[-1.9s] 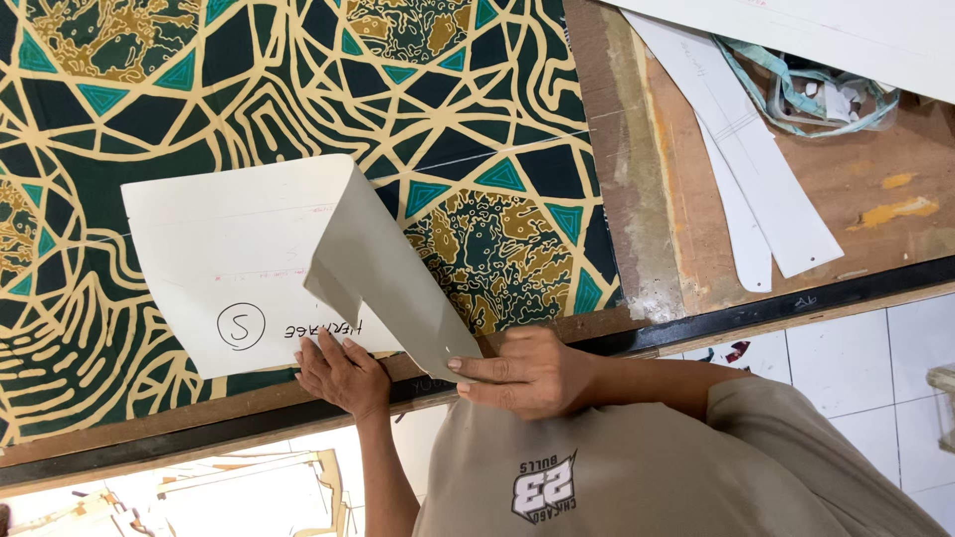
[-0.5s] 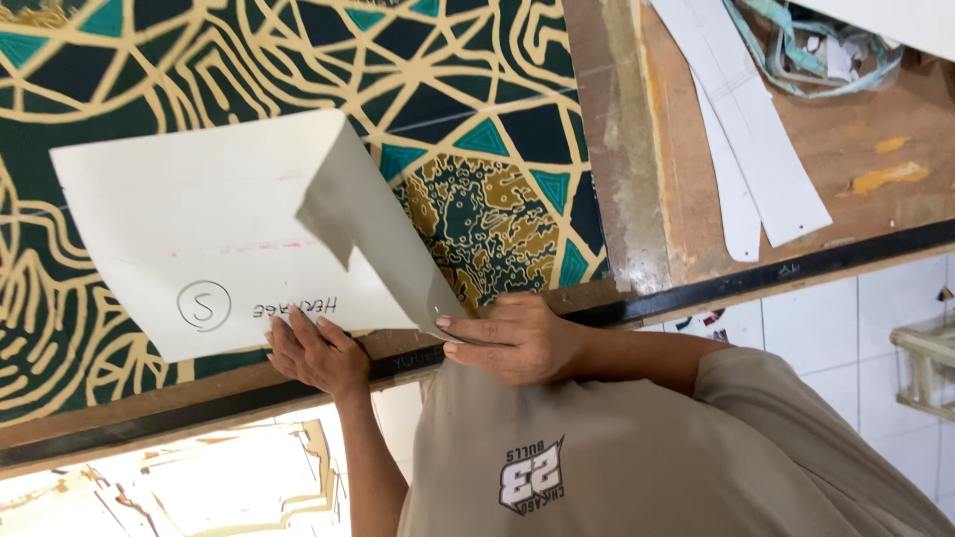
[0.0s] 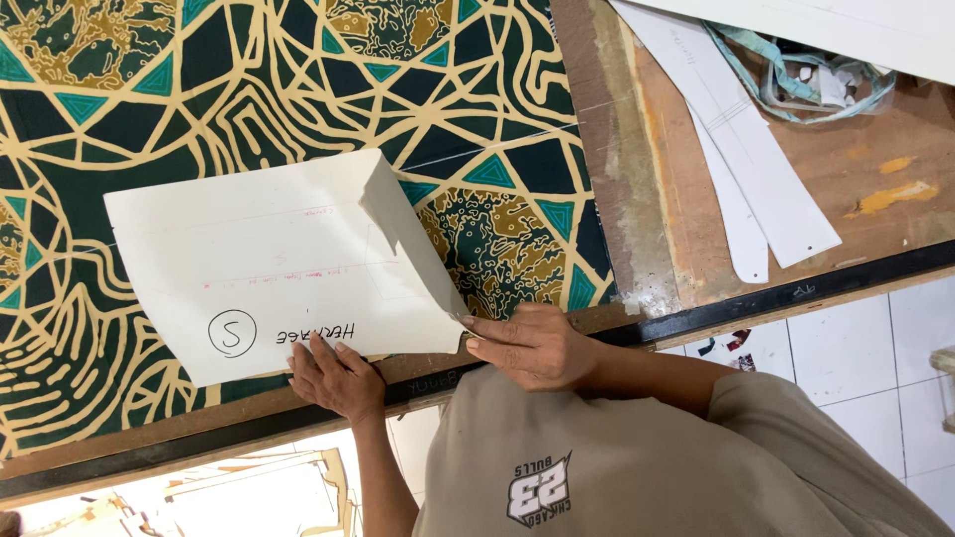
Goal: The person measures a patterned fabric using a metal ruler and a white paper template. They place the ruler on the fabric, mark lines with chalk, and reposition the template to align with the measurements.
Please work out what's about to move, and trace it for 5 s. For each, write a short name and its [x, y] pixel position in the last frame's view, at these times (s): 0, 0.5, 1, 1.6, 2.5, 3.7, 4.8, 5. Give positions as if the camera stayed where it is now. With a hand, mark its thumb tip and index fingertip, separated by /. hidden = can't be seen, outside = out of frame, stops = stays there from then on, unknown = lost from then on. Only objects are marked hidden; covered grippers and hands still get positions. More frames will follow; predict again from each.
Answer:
right hand: [490, 350]/[472, 345] [484, 355]/[468, 352] [481, 362]/[462, 361] [485, 365]/[459, 366] [480, 368]/[458, 370] [474, 371]/[453, 371] [483, 364]/[461, 361] [486, 349]/[469, 345]

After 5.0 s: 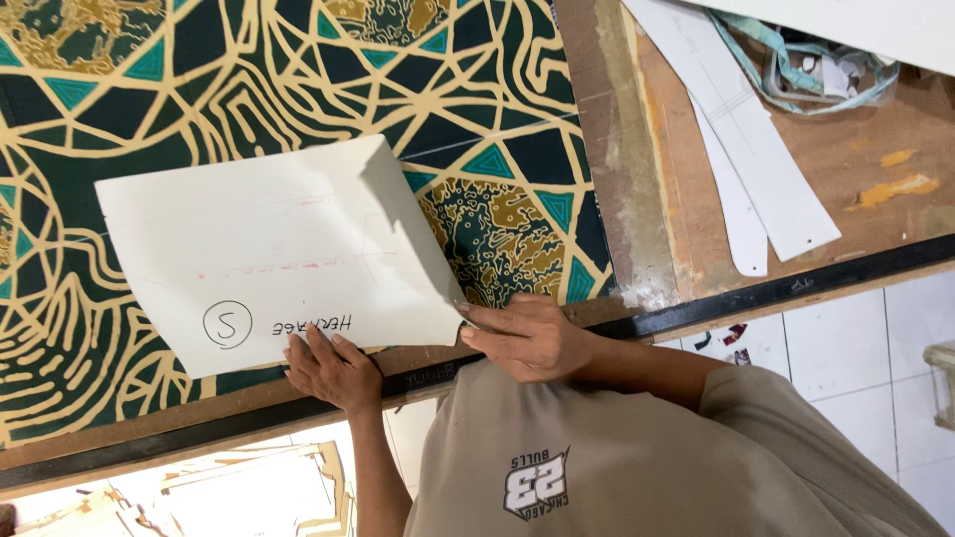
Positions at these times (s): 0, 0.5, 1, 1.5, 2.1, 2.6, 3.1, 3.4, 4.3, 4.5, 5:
white paper pattern template: [286, 251] [289, 250] [282, 259] [281, 259] [286, 255] [286, 253] [333, 236] [336, 230] [237, 284] [211, 294] [136, 306]
left hand: [338, 339]/[311, 326] [337, 338]/[312, 325] [337, 339]/[310, 326] [337, 338]/[311, 324] [338, 339]/[312, 326] [336, 337]/[310, 325] [336, 338]/[308, 326] [336, 337]/[308, 325] [318, 356]/[293, 345] [289, 362]/[261, 355] [206, 381]/[183, 372]
right hand: [484, 340]/[467, 335] [486, 327]/[476, 316] [473, 349]/[456, 349] [460, 369]/[443, 365] [468, 360]/[446, 358] [467, 361]/[445, 358] [543, 236]/[547, 209] [543, 233]/[564, 187] [433, 240]/[425, 218] [494, 269]/[486, 256] [670, 336]/[661, 331]

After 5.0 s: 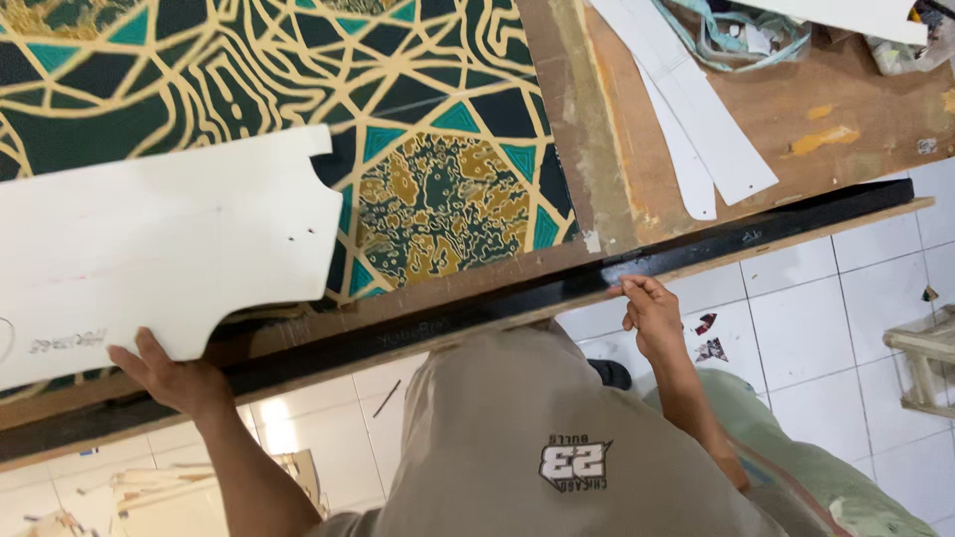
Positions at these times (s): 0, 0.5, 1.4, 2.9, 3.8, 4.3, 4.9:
white paper pattern template: [97, 257] [156, 248] [156, 248] hidden hidden hidden hidden
left hand: [168, 337]/[144, 329] [382, 264]/[372, 236] [667, 194]/[653, 183] outside outside outside outside
right hand: [630, 283]/[622, 280] [707, 334]/[699, 329] [832, 275]/[824, 280] outside outside outside outside

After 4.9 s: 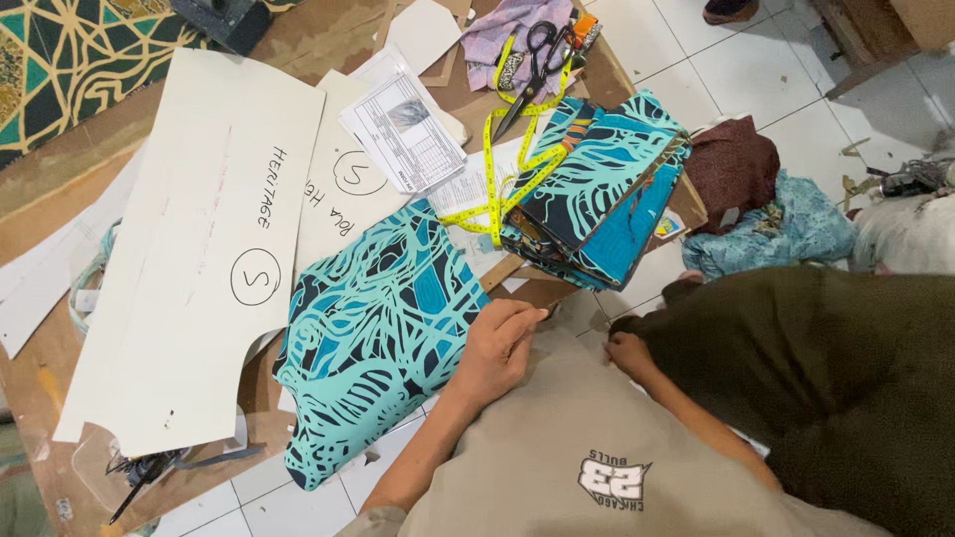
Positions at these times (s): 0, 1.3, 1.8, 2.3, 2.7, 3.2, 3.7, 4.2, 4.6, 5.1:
left hand: [528, 334]/[541, 317] [653, 152]/[645, 133] [640, 142]/[626, 140] outside/[612, 9] outside outside outside outside outside outside
right hand: [596, 337]/[601, 341] [832, 202]/[830, 206] [776, 150]/[773, 152] [773, 14]/[774, 24] outside outside outside outside outside outside

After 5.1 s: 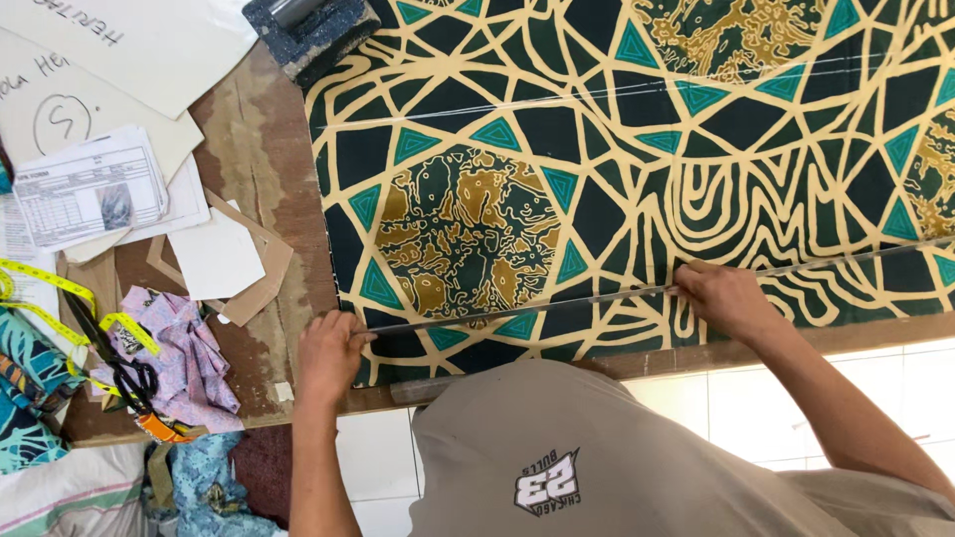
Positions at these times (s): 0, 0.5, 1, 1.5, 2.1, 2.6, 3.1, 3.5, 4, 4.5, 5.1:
long metal ruler: [668, 288] [660, 178] [647, 151] [645, 152] [649, 148] [648, 149] [646, 150] [644, 153] [650, 153] [636, 157] [628, 161]
left hand: [372, 334]/[357, 331] [355, 195]/[341, 186] [356, 170]/[337, 154] [357, 172]/[340, 159] [358, 168]/[341, 158] [357, 171]/[339, 159] [358, 172]/[339, 160] [359, 171]/[336, 159] [356, 174]/[335, 163] [351, 180]/[335, 168] [349, 184]/[332, 171]
right hand: [673, 291]/[688, 286] [681, 180]/[702, 166] [669, 144]/[676, 120] [698, 135]/[708, 126] [702, 133]/[709, 126] [699, 130]/[710, 123] [698, 131]/[709, 123] [701, 134]/[711, 127] [701, 134]/[711, 123] [701, 132]/[713, 119] [715, 134]/[723, 119]

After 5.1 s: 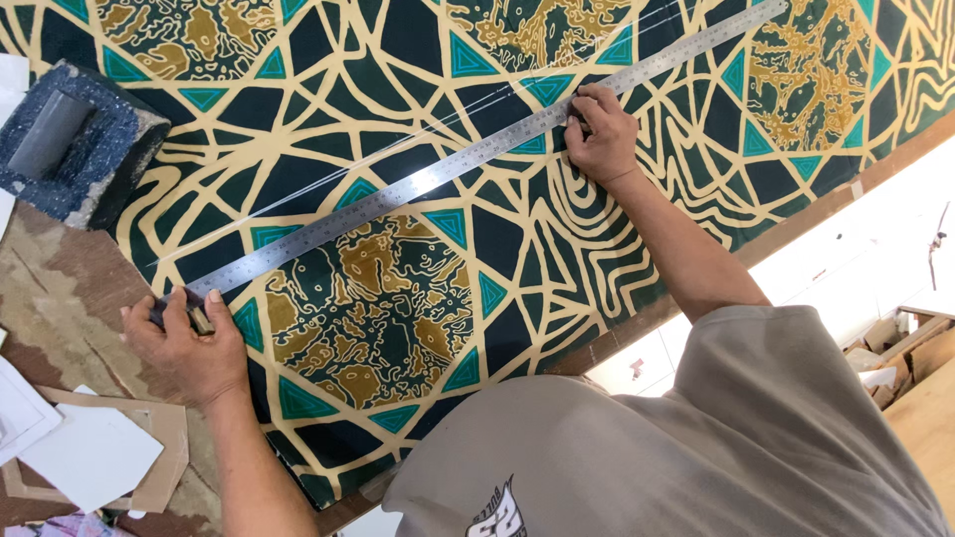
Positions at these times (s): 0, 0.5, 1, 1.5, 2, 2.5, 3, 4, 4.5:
long metal ruler: [504, 142] [505, 144] [502, 150] [505, 146] [490, 148] [487, 150] [488, 147] [504, 141] [510, 140]

